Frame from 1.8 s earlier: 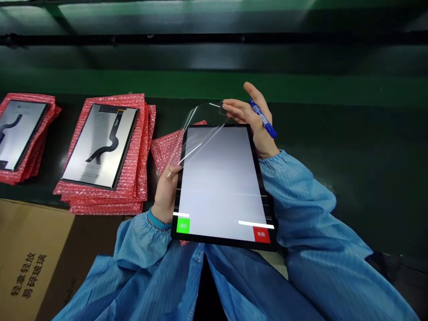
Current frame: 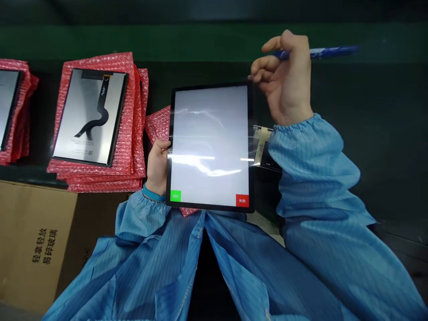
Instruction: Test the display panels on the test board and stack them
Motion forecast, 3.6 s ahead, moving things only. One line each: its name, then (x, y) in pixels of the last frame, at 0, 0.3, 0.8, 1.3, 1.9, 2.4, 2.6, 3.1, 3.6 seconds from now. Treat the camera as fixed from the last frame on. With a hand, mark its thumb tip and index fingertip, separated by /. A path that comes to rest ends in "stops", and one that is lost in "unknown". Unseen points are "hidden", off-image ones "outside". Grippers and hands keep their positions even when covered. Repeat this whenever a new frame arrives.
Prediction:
black-framed display panel with silver back: (210, 147) (204, 142) (203, 141) (194, 144) (194, 146) (194, 132) (204, 148) (194, 155) (194, 151)
blue marker pen: (314, 54) (257, 128) (295, 155) (296, 153) (296, 153) (280, 166) (258, 139) (268, 128) (262, 147)
left hand: (169, 141)/(171, 143) (165, 139)/(174, 135) (163, 139)/(173, 138) (159, 139)/(166, 143) (161, 140)/(165, 143) (168, 143)/(166, 150) (172, 157)/(182, 149) (154, 157)/(178, 139) (221, 150)/(230, 146)
right hand: (282, 31)/(272, 46) (211, 121)/(216, 116) (261, 132)/(255, 124) (287, 134)/(280, 135) (286, 135)/(281, 136) (243, 142)/(237, 130) (225, 123)/(220, 128) (242, 125)/(235, 115) (227, 145)/(246, 137)

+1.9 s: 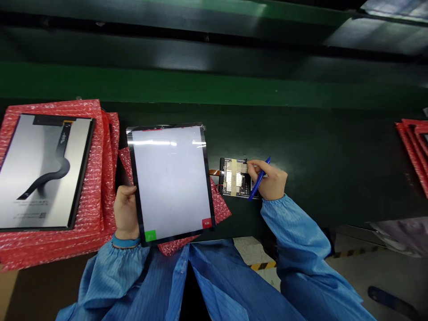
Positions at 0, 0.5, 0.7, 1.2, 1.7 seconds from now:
black-framed display panel with silver back: (171, 184) (170, 174) (181, 193) (173, 192) (172, 190)
blue marker pen: (260, 179) (249, 205) (228, 185) (235, 168) (233, 186)
left hand: (135, 184)/(140, 186) (143, 191)/(142, 197) (148, 212)/(159, 201) (128, 201)/(154, 177) (198, 188)/(205, 182)
right hand: (250, 164)/(246, 164) (216, 184)/(210, 170) (197, 173)/(194, 172) (213, 164)/(206, 156) (202, 187)/(218, 176)

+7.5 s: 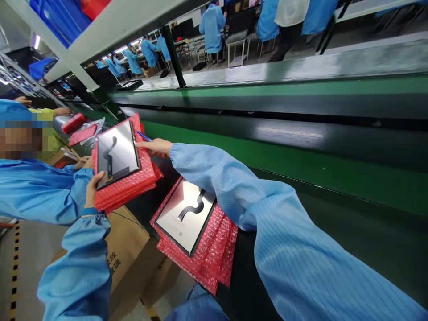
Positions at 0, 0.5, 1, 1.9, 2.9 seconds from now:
blue marker pen: (144, 137) (224, 211) outside outside outside
stack of display panels in red bubble sleeves: (120, 156) (182, 210) (254, 279) (333, 292) (364, 313)
right hand: (130, 144)/(144, 153) (239, 243)/(230, 208) outside outside outside/(382, 313)

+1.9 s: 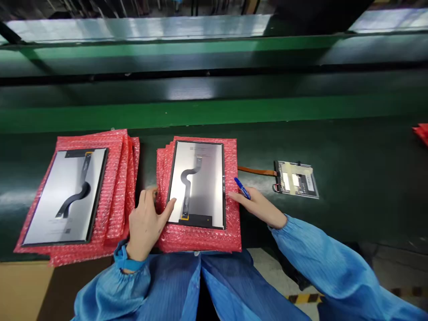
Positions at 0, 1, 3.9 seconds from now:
stack of display panels in red bubble sleeves: (198, 187) (212, 187) (190, 197)
left hand: (172, 198)/(159, 190) (171, 194)/(172, 194) (164, 198)/(161, 199)
right hand: (226, 191)/(231, 199) (222, 191)/(224, 182) unknown

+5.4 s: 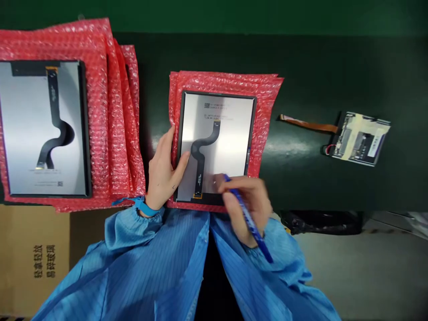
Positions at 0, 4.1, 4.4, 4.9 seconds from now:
blue marker pen: (247, 218) (352, 117) (348, 131) (303, 124)
left hand: (190, 153)/(178, 125) (221, 131)/(215, 125) (220, 134)/(225, 102) (218, 121)/(218, 98)
right hand: (232, 189)/(234, 184) (324, 120)/(330, 122) (298, 118)/(317, 118) (270, 114)/(289, 114)

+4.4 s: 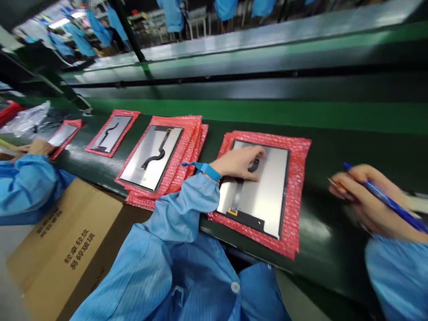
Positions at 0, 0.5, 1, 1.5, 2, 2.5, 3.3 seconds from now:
blue marker pen: (385, 198) (334, 184) (344, 187) (308, 187) (322, 189) (321, 190) (310, 192)
left hand: (256, 180)/(261, 159) (255, 170)/(256, 156) (269, 173)/(268, 167) (288, 181)/(278, 184) (271, 151)/(270, 169) (281, 168)/(276, 175) (241, 139)/(234, 144)
right hand: (324, 177)/(351, 185) (299, 171)/(318, 175) (304, 175)/(320, 173) (284, 177)/(301, 180) (292, 171)/(311, 180) (291, 170)/(311, 180) (281, 179)/(295, 183)

